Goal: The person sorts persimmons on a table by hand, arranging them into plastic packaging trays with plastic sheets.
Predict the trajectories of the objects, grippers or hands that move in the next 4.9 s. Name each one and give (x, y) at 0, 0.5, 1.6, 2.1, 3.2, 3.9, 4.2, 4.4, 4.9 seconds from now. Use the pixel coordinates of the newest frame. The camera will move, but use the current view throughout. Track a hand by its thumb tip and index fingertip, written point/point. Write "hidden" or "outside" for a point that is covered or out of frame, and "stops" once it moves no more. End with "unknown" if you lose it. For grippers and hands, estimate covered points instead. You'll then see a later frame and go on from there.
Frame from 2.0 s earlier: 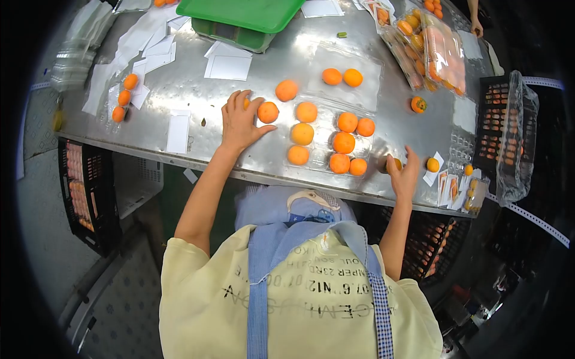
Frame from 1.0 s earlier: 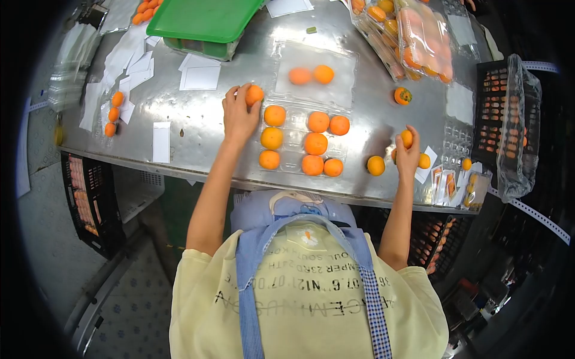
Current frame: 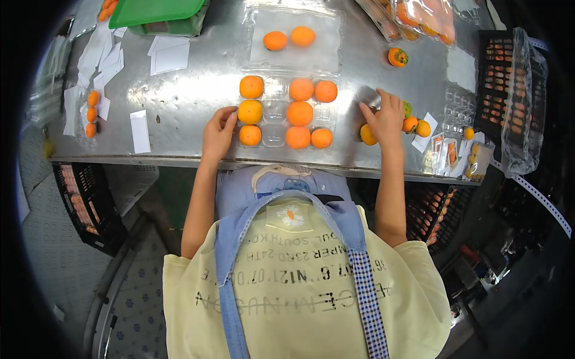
orange persimmon: (325, 92) (313, 98) (304, 127) (283, 140) (294, 125) (313, 98) hidden hidden hidden
orange persimmon: (301, 89) (301, 89) (301, 89) (301, 89) (301, 89) (301, 89) (301, 89) (301, 89) (281, 101)
left hand: (235, 115)/(236, 108) (224, 127)/(225, 122) (291, 123)/(300, 119) (264, 110)/(299, 125) (278, 110)/(297, 117) (238, 114)/(248, 111) (243, 114)/(252, 110) stops
right hand: (364, 105)/(377, 90) (317, 107)/(317, 84) (312, 107)/(293, 110) (322, 103)/(307, 103) (293, 145)/(294, 107) (312, 107)/(317, 87) (283, 106)/(291, 84) (284, 105)/(290, 87) (289, 106)/(290, 89)

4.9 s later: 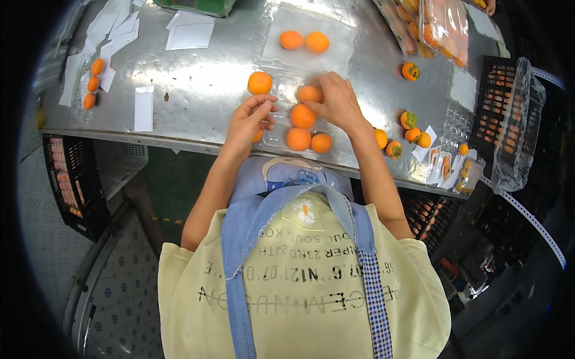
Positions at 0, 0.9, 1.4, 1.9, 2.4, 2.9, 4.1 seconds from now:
orange persimmon: (309, 94) (305, 131) (322, 157) (305, 143) (270, 135) (294, 133) (308, 92)
left hand: (269, 102)/(275, 99) (318, 155)/(302, 116) (327, 172)/(327, 149) (295, 158)/(303, 133) (261, 151)/(270, 124) (261, 150)/(275, 122) (242, 126)/(250, 112)
right hand: (311, 101)/(315, 85) (325, 148)/(332, 114) (329, 175)/(335, 139) (295, 164)/(317, 128) (285, 134)/(279, 126) (294, 147)/(297, 117) (333, 103)/(342, 81)

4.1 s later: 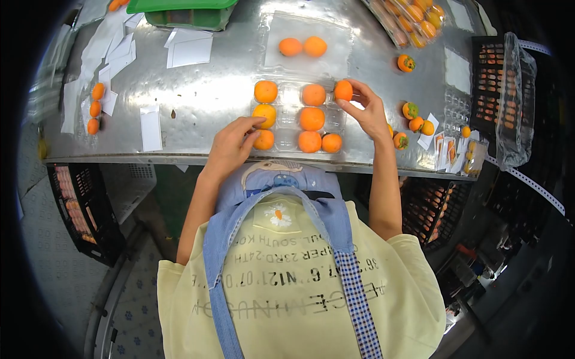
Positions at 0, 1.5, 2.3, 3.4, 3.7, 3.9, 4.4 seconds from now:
orange persimmon: (343, 91) (290, 92) stops
yellow-orange persimmon with green calyx: (265, 92) (227, 91) (241, 119) (258, 129) (262, 130) (260, 129) (256, 116)
yellow persimmon: (264, 115) (260, 116) (293, 118) (290, 120) (293, 122) (294, 120) (345, 104)
left hand: (255, 135)/(262, 120) (211, 84)/(236, 79) (231, 100)/(252, 107) (279, 134)/(282, 109) (283, 135)/(285, 113) (283, 134)/(284, 113) (252, 111)/(265, 97)
right hand: (339, 102)/(345, 80) (260, 130)/(262, 107) (305, 109)/(281, 112) (301, 110)/(284, 117) (300, 112)/(284, 118) (307, 107)/(282, 115) (339, 111)/(347, 94)

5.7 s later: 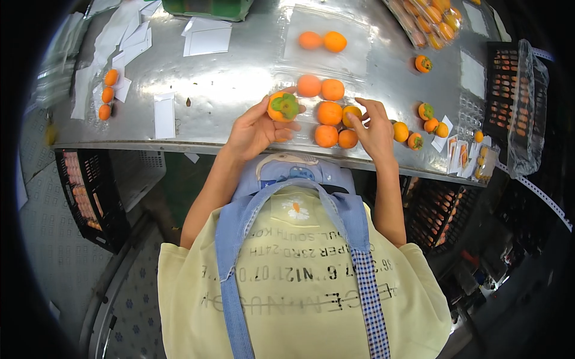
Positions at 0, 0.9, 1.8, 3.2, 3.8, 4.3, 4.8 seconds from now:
yellow-orange persimmon with green calyx: (283, 106) (291, 109) (533, 94) hidden hidden hidden hidden
yellow persimmon: (351, 116) (352, 116) (352, 116) (349, 133) (361, 113) (355, 117) (355, 117)
left hand: (267, 93)/(294, 91) (288, 125)/(286, 92) (270, 106)/(263, 82) (344, 119)/(355, 124) (293, 110)/(288, 95) (284, 143)/(287, 123) (280, 145)/(287, 122)
right hand: (351, 116)/(358, 101) (290, 126)/(300, 94) (538, 105)/(526, 88) (352, 151)/(361, 111) (364, 125)/(370, 102) (360, 128)/(358, 105) (361, 128)/(356, 106)

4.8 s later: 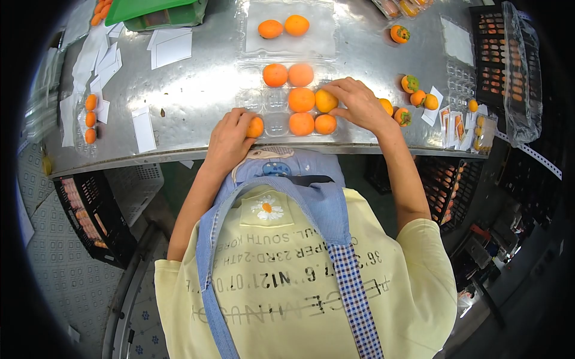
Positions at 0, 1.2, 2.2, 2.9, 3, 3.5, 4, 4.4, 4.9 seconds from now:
light orange persimmon: (254, 127) (249, 126) (246, 140) (254, 140) (252, 140) (204, 114) stops
large orange persimmon: (301, 124) (299, 125) (298, 127) (274, 114) (272, 112) (267, 111) (248, 115) (253, 121) (257, 119)
left hand: (253, 140)/(254, 116) (226, 112)/(254, 114) (251, 123)/(260, 118) (251, 110)/(271, 118) (247, 110)/(267, 114) (228, 103)/(229, 88) (218, 100)/(255, 97) (260, 137)/(239, 96) (261, 132)/(238, 97)
right hand: (336, 110)/(327, 87) (307, 134)/(301, 118) (304, 137)/(306, 115) (271, 138)/(273, 97) (266, 134)/(271, 95) (265, 131)/(264, 90) (255, 136)/(255, 94) (266, 137)/(253, 96) (246, 131)/(248, 93)

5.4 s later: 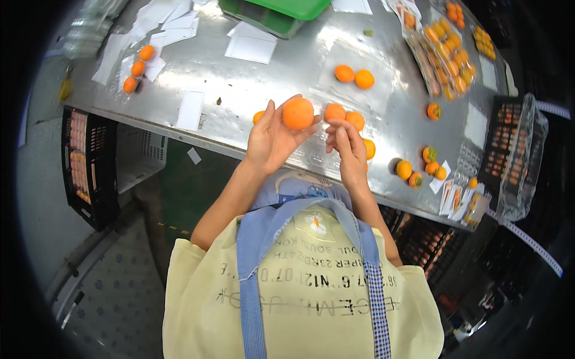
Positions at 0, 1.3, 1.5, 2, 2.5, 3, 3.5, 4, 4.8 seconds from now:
large orange persimmon: (297, 113) (174, 104) (163, 101) (134, 64) (119, 64) (122, 67) stops
left hand: (268, 98)/(303, 98) (170, 105)/(174, 93) (163, 99)/(168, 91) (112, 112)/(98, 117) (108, 109)/(100, 109) stops
right hand: (339, 130)/(330, 122) (176, 114)/(166, 92) (164, 109)/(152, 91) (137, 70)/(129, 56) (121, 67)/(116, 59) (125, 66)/(118, 62) (127, 63)/(121, 63) (125, 64)/(117, 62) (135, 62)/(129, 54)

